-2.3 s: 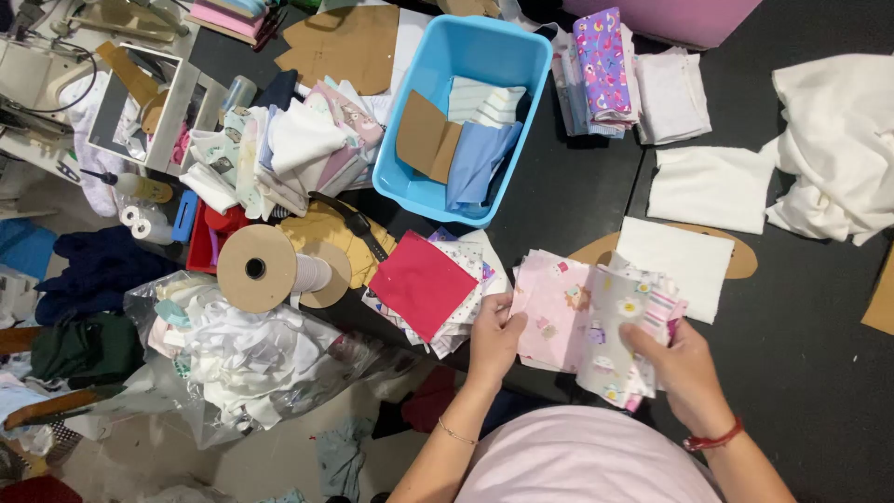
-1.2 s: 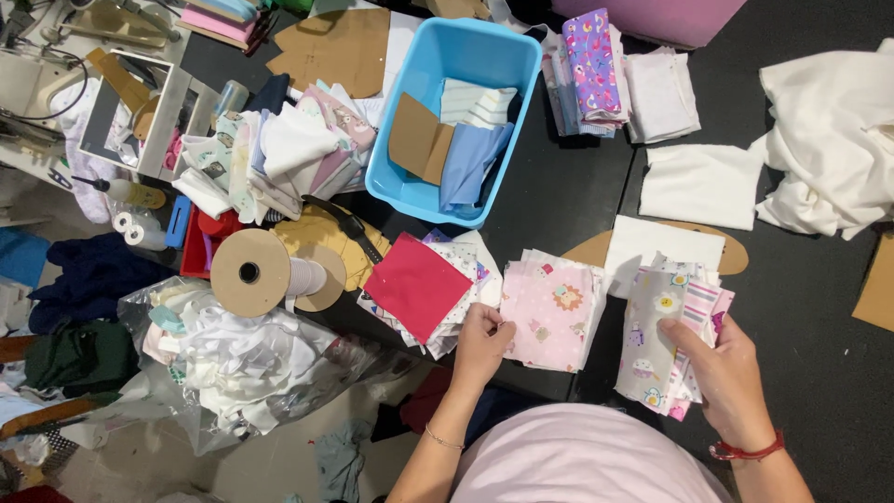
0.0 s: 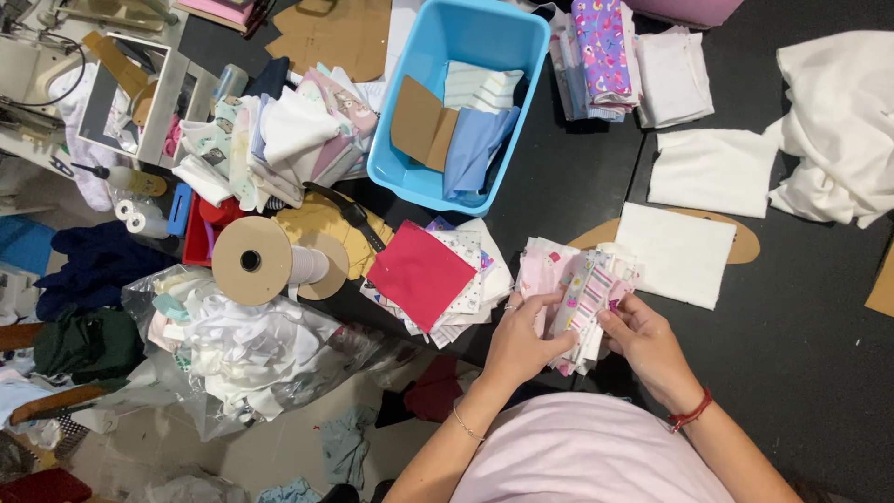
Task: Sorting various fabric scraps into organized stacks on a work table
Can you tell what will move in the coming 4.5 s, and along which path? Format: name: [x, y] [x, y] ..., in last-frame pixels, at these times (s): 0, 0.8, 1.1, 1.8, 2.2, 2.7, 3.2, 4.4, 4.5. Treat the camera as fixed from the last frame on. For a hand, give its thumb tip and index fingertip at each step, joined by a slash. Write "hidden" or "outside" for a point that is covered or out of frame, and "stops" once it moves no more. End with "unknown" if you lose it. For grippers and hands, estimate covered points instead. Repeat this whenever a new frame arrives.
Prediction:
pink animal-print fabric square: [541, 277] [571, 285] [686, 327] [736, 339] stops
stack of patterned fabric squares: [592, 305] [614, 296] [614, 296] [612, 288] [600, 291] [600, 306] [605, 304] stops
pink dinosaur-print fabric square: hidden hidden hidden hidden [598, 298] [569, 303] [567, 286] hidden hidden
left hand: [580, 338]/[560, 300] [573, 303]/[576, 261] [579, 301]/[578, 262] [595, 343]/[582, 322] [605, 349]/[583, 322] [548, 304]/[542, 296] [588, 331]/[580, 301] [578, 316]/[583, 309] [574, 314]/[581, 308]
right hand: [596, 312]/[595, 298] [640, 312]/[640, 270] [705, 319]/[716, 295] [599, 313]/[605, 295] [611, 308]/[600, 302] [609, 311]/[609, 310] [618, 305]/[604, 305] [613, 318]/[652, 270] [606, 315]/[606, 303]

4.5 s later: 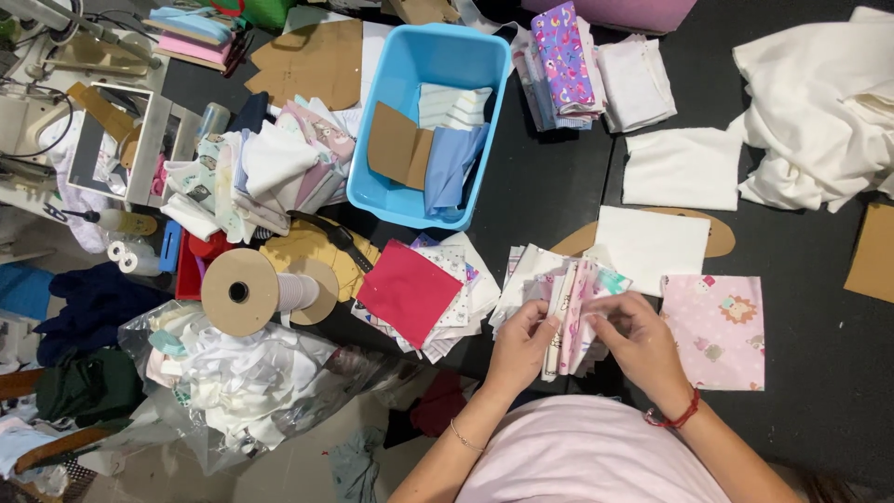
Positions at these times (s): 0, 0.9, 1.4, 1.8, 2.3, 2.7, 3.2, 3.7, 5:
stack of patterned fabric squares: [573, 313] [589, 308] [593, 318] [597, 316] [596, 308] [595, 316] [598, 303] [599, 317] [603, 309]
pink dinosaur-print fabric square: hidden hidden [595, 321] [607, 319] [626, 304] [626, 307] [630, 306] [637, 300] hidden
white fabric square with silver print: hidden hidden [538, 287] [540, 299] [591, 301] [588, 313] hidden hidden hidden
left hand: [554, 319]/[561, 313] [594, 352]/[574, 284] [546, 328]/[560, 286] [512, 317]/[500, 285] [584, 356]/[586, 337] [519, 305]/[508, 293] [591, 357]/[598, 327] [537, 323]/[515, 311] [502, 285]/[533, 264]
right hand: [585, 318]/[584, 305] [586, 320]/[595, 299] [613, 316]/[615, 302] [616, 310]/[620, 295] [598, 318]/[612, 304] [608, 322]/[621, 307] [609, 317]/[623, 313] [621, 316]/[634, 311] [581, 359]/[578, 331]

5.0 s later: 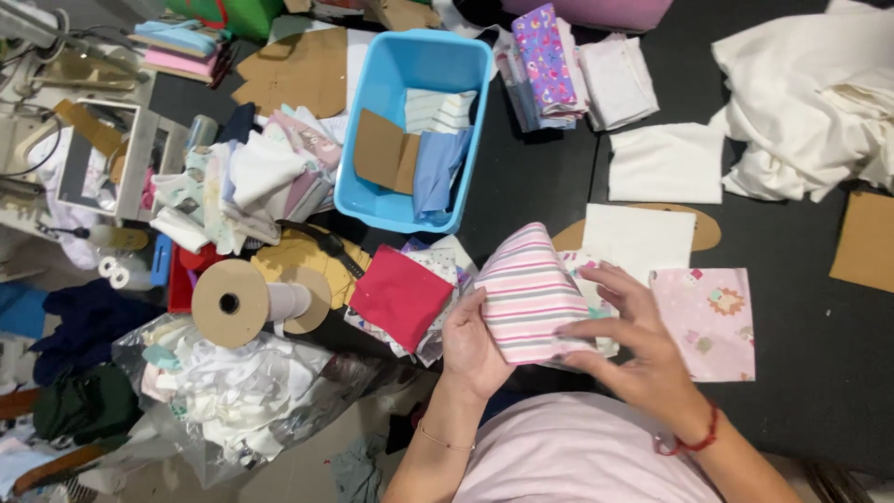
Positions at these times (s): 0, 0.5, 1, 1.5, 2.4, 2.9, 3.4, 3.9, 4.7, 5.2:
pink striped fabric square: [534, 299] [546, 302] [571, 316] [661, 380] [747, 324] [744, 329] [744, 332] [749, 334] [727, 325] [727, 325]
left hand: [488, 288]/[518, 266] [498, 288]/[528, 266] [525, 294]/[564, 275] [623, 376]/[646, 370] [557, 313]/[555, 290] [569, 325]/[569, 299] [568, 328]/[566, 303] [563, 330]/[566, 304] [509, 346]/[509, 334] [442, 334]/[445, 315]
right hand: [566, 358]/[561, 331] [614, 351]/[607, 352] [596, 367]/[588, 360] [640, 396]/[665, 318] [796, 336]/[783, 328] [784, 352]/[790, 330] [748, 349]/[781, 350] [768, 341]/[772, 345] [678, 347]/[691, 318] [601, 338]/[591, 322]

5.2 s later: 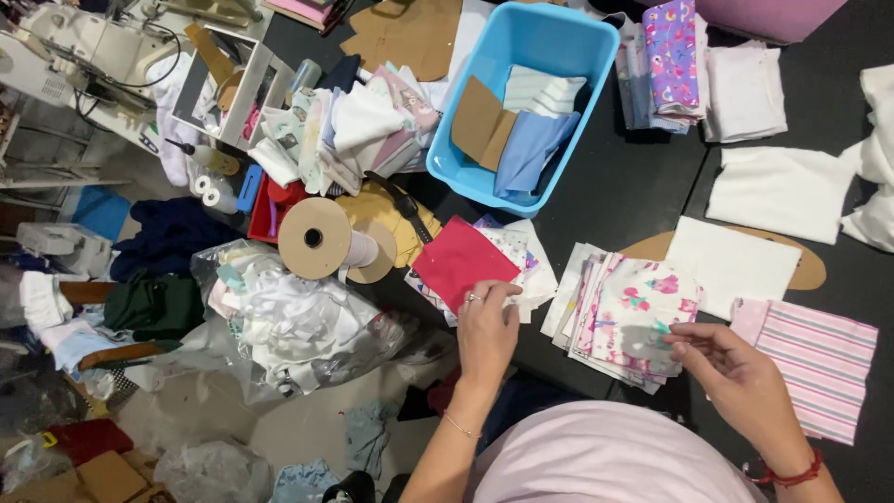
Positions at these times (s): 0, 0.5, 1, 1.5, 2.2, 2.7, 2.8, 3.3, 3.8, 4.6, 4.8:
stack of patterned fabric squares: [631, 319] [636, 315] [637, 315] [639, 323] [655, 330] [654, 327] [656, 329] [647, 329] [650, 327] [700, 302] [707, 298]
pink dinosaur-print fabric square: hidden hidden hidden hidden hidden hidden hidden [673, 322] [657, 306] [664, 266] [664, 266]
plain white fabric square: hidden hidden hidden hidden hidden hidden hidden hidden [671, 340] [700, 360] [710, 361]
left hand: [510, 310]/[518, 292] [595, 327]/[580, 288] [598, 319]/[571, 277] [643, 335]/[626, 310] [654, 337]/[646, 312] [663, 351]/[645, 312] [669, 359]/[647, 313] [643, 346]/[636, 302] [610, 304]/[622, 277] [696, 324]/[702, 304] [702, 324]/[699, 315]
right hand: [679, 350]/[670, 332] [652, 361]/[652, 337] [640, 362]/[637, 337] [661, 335]/[662, 320] [656, 342]/[674, 327] [684, 338]/[727, 306] [684, 334]/[728, 310] [672, 344]/[676, 348] [679, 356]/[688, 359] [728, 381]/[742, 386] [738, 377]/[743, 375]

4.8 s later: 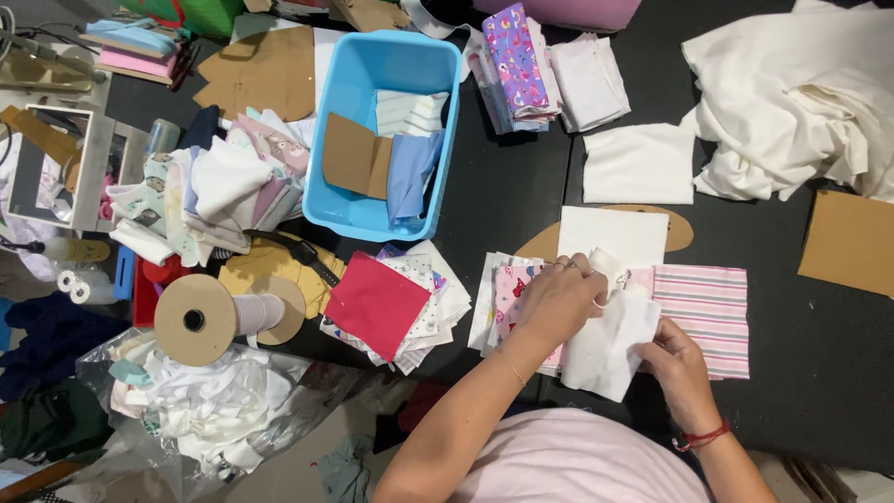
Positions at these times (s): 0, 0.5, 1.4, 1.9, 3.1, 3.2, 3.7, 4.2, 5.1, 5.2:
stack of patterned fabric squares: [605, 277] [603, 283] [600, 322] [528, 317] [544, 328] [539, 329] [547, 330] [609, 340] [534, 330] [537, 321]
pink dinosaur-print fabric square: [515, 298] [515, 298] [515, 298] hidden [522, 333] [512, 328] [515, 324] [534, 334] [419, 307] [425, 305]
plain white fabric square: [609, 345] [607, 339] [532, 326] [489, 297] [555, 344] [555, 344] [550, 347] [606, 348] [502, 354] [487, 354]
left hand: [598, 310]/[593, 302] [581, 338]/[575, 338] [500, 326]/[496, 305] [547, 370]/[540, 328] [528, 323]/[524, 330] [509, 322]/[508, 309] [506, 321]/[496, 307] [544, 333]/[525, 343] [419, 309]/[414, 312] [419, 308]/[414, 311]
right hand: [638, 350]/[642, 348] [636, 348]/[637, 336] [625, 326]/[632, 319] [549, 336]/[559, 329] [577, 325]/[572, 334] [583, 327]/[581, 341] [575, 332]/[571, 331] [649, 313]/[658, 313] [524, 334]/[520, 328] [516, 334]/[510, 320]

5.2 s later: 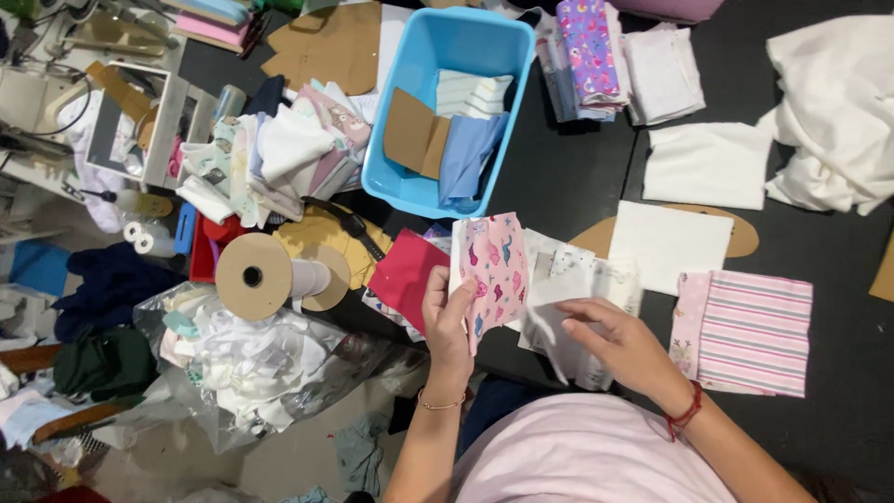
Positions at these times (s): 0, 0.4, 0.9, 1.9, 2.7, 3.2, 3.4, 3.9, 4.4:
stack of patterned fabric squares: [598, 305] [606, 320] [572, 328] [572, 328] [570, 326] [587, 317] [597, 330] [704, 334] [711, 335]
pink dinosaur-print fabric square: [494, 272] [511, 281] [614, 317] [604, 330] [604, 305] [622, 298] hidden hidden hidden
white fabric square with silver print: [458, 258] [469, 253] [598, 286] [547, 199] stops
plain white fabric square: [564, 321] [547, 316] [547, 316] [547, 316] [547, 316] [547, 316] [547, 316] [574, 328] [616, 252]
left hand: [474, 283]/[468, 286] [483, 279]/[468, 275] [578, 297]/[562, 309] [549, 338]/[531, 323] [545, 331]/[534, 302] [577, 356]/[576, 339] [527, 330]/[520, 303] [531, 311]/[514, 279] [594, 214]/[590, 223]
right hand: [564, 321]/[558, 307] [627, 319]/[637, 292] [617, 310]/[606, 307] [605, 326]/[611, 326] [584, 338]/[590, 321] [591, 329]/[592, 331] [609, 323]/[607, 330] [730, 326]/[716, 294] [733, 320]/[721, 294]

